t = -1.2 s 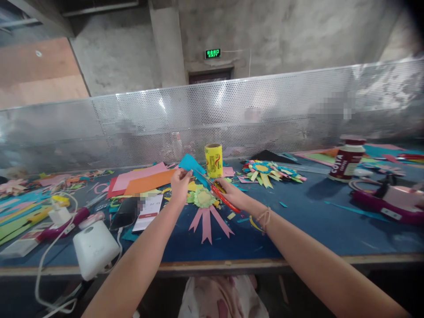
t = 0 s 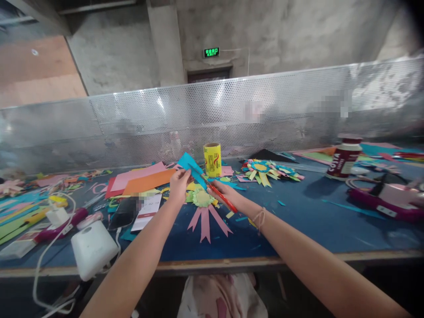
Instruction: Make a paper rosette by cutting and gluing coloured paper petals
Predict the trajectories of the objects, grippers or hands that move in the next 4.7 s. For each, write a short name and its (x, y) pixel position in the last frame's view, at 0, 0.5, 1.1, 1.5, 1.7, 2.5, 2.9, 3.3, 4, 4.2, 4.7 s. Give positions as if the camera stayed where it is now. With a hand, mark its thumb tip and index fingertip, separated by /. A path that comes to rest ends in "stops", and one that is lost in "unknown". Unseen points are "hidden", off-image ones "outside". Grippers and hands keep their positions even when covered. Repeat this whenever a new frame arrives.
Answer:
blue paper strip: (193, 168) (198, 173) (203, 177) (203, 179) (205, 180) (205, 181) (205, 183) (205, 184) (201, 181) (199, 175) (185, 163)
red and yellow scissors: (217, 192) (219, 192) (222, 191) (222, 190) (223, 189) (222, 190) (222, 191) (222, 190) (231, 178) (226, 181) (221, 187)
left hand: (193, 169)/(190, 172) (197, 172)/(194, 175) (203, 176)/(200, 179) (203, 175)/(201, 178) (206, 178)/(204, 180) (206, 179)/(203, 181) (202, 175)/(201, 182) (204, 175)/(202, 182) (201, 176)/(198, 180) (195, 175)/(192, 175) (182, 167)/(178, 170)
right hand: (206, 191)/(212, 193) (206, 188)/(212, 193) (206, 188)/(215, 192) (206, 187)/(216, 192) (208, 185)/(215, 191) (207, 187)/(214, 191) (206, 187)/(214, 192) (206, 186)/(213, 191) (217, 174)/(226, 180) (216, 176)/(223, 181) (208, 187)/(215, 186)

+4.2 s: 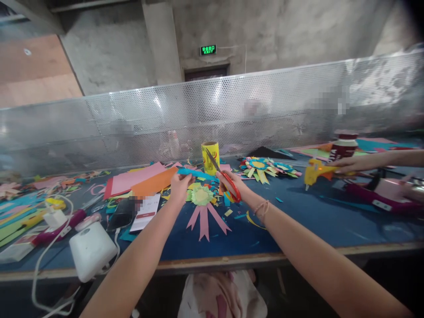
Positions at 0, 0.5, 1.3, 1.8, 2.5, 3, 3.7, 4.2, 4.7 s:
blue paper strip: (197, 174) (183, 162) (193, 167) (193, 172) (197, 177) (193, 176) (205, 179) (217, 183) (220, 184)
red and yellow scissors: (224, 178) (219, 185) (220, 183) (232, 179) (254, 193) stops
yellow glue gun: (319, 170) (319, 170) (319, 170) (319, 170) (319, 170) (323, 156) (330, 128) (265, 166) (260, 167)
left hand: (194, 173)/(190, 174) (180, 166)/(176, 169) (193, 170)/(187, 171) (193, 173)/(189, 174) (202, 178)/(198, 180) (197, 177)/(194, 178) (204, 183)/(203, 178) (217, 192)/(215, 191) (219, 193)/(216, 193)
right hand: (214, 174)/(221, 179) (207, 185)/(214, 184) (206, 179)/(212, 186) (222, 174)/(225, 170) (287, 172)/(283, 172) unknown

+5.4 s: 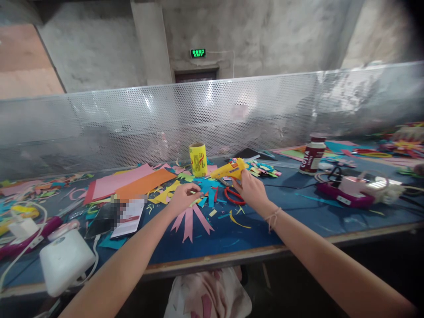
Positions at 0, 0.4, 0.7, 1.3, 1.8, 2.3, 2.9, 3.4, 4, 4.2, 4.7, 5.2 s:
blue paper strip: (203, 185) (202, 184) (202, 183) (201, 182) (199, 180) (194, 174) (195, 177) (194, 176) (194, 176) (194, 176) (194, 178) (193, 181)
yellow glue gun: (231, 170) (232, 170) (233, 169) (249, 162) (265, 186) stops
left hand: (203, 193)/(200, 193) (201, 192)/(199, 191) (201, 190)/(197, 191) (200, 190)/(197, 190) (199, 187)/(195, 186) (195, 182)/(192, 182) (196, 186)/(192, 184) (196, 181)/(193, 184) (196, 181)/(193, 184) (196, 181)/(192, 184) (191, 179)/(188, 180) (191, 178)/(191, 179)
right hand: (232, 178)/(237, 175) (234, 177)/(238, 176) (235, 177)/(239, 176) (243, 173)/(257, 167) (235, 180)/(239, 176) (190, 178)/(193, 178) (193, 176)/(198, 176) (192, 177)/(197, 178) stops

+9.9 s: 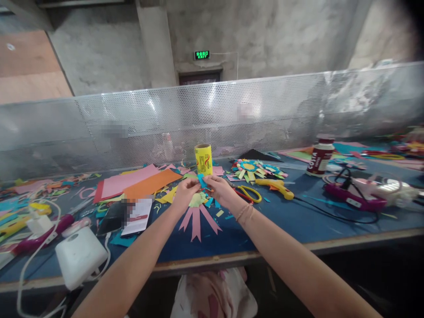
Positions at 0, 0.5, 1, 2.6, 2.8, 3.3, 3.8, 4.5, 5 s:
blue paper strip: (202, 180) (199, 181) (202, 183) (208, 189) (207, 189) (205, 186) (191, 178) (191, 176) (211, 173)
yellow glue gun: (275, 186) hidden hidden (230, 172) (231, 172) (234, 171) (260, 177) (296, 186) (296, 186)
left hand: (203, 184)/(200, 183) (201, 185)/(198, 183) (203, 186)/(202, 186) (211, 192)/(210, 192) (209, 191)/(209, 191) (206, 189)/(206, 189) (191, 182)/(190, 181) (193, 180)/(190, 181) (196, 197)/(185, 194)

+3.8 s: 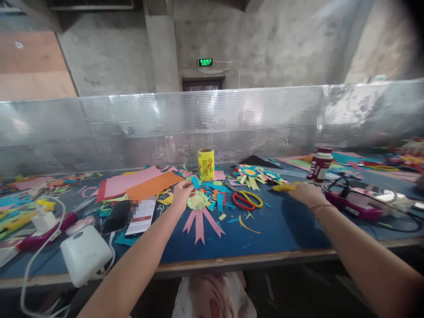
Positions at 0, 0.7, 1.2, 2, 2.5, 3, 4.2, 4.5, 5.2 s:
blue paper strip: (195, 182) (196, 180) (215, 177) (218, 175) (223, 171) (225, 168) (216, 177) (215, 181) (215, 182)
yellow glue gun: (263, 183) (299, 193) stops
green rosette with pink tails: (197, 204) (197, 204) (201, 205) (208, 200) (212, 195) (210, 190) (211, 199) stops
left hand: (196, 186)/(194, 184) (197, 183)/(195, 184) (199, 200)/(189, 197) (200, 191)/(201, 185) (203, 187)/(194, 176) (209, 190)/(206, 189) (210, 197)/(210, 191) stops

